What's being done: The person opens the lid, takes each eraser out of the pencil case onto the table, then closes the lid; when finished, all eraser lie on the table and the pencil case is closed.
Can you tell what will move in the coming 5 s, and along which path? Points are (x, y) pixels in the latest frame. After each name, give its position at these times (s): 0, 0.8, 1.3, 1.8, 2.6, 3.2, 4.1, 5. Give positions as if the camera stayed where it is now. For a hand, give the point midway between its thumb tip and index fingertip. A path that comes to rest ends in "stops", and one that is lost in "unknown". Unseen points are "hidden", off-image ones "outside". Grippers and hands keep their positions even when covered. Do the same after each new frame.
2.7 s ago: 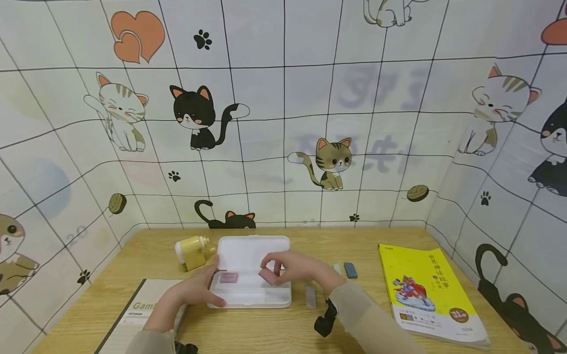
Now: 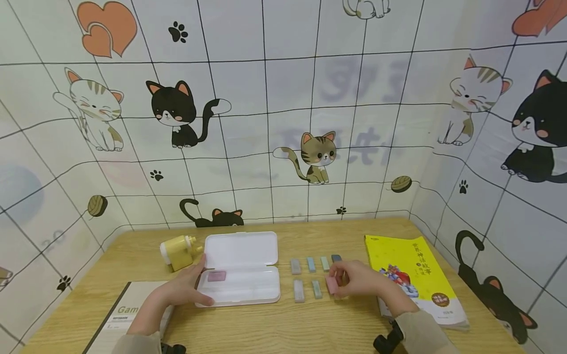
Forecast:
purple eraser: (216, 276) (216, 276) (216, 276) (216, 276) (216, 276) (216, 276) (216, 276) (228, 275)

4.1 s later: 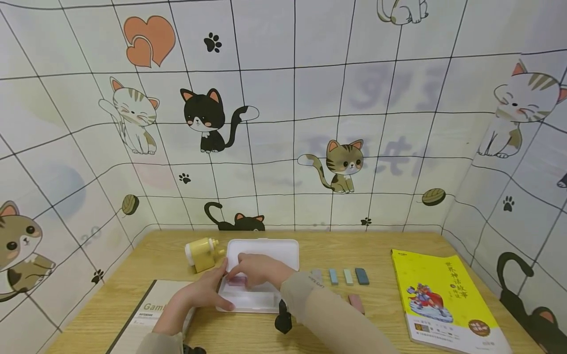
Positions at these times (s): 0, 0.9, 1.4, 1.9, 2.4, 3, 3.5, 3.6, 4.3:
purple eraser: (237, 280) (249, 280) (261, 284) (271, 283) (297, 286) (332, 289) (360, 291) (363, 292) (374, 299)
right hand: (242, 285) (251, 283) (263, 287) (270, 285) (295, 285) (333, 289) (361, 292) (364, 293) (374, 301)

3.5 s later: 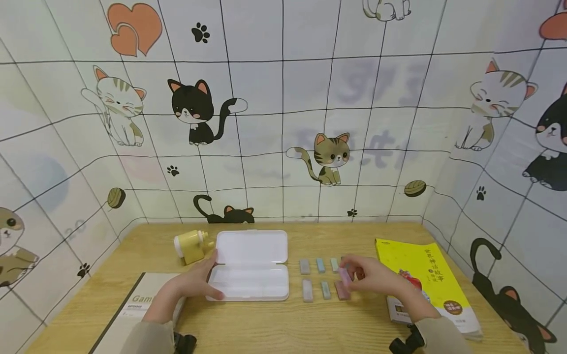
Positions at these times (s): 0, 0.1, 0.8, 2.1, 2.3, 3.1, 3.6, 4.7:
purple eraser: (346, 277) (348, 279) (358, 285) stops
right hand: (347, 279) (349, 279) (359, 287) (343, 264) (324, 250) (290, 224) (283, 230) (280, 230)

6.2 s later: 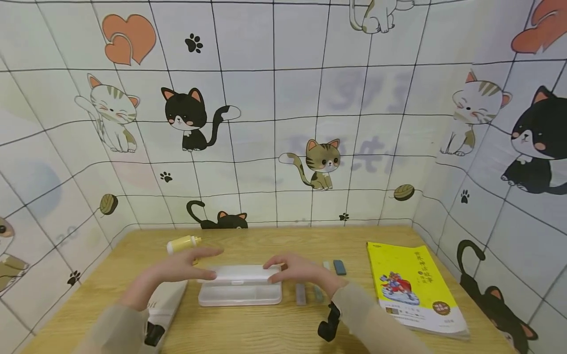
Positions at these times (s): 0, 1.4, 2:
left hand: (222, 263) (226, 288) (226, 287)
right hand: (269, 275) (270, 291) (270, 289)

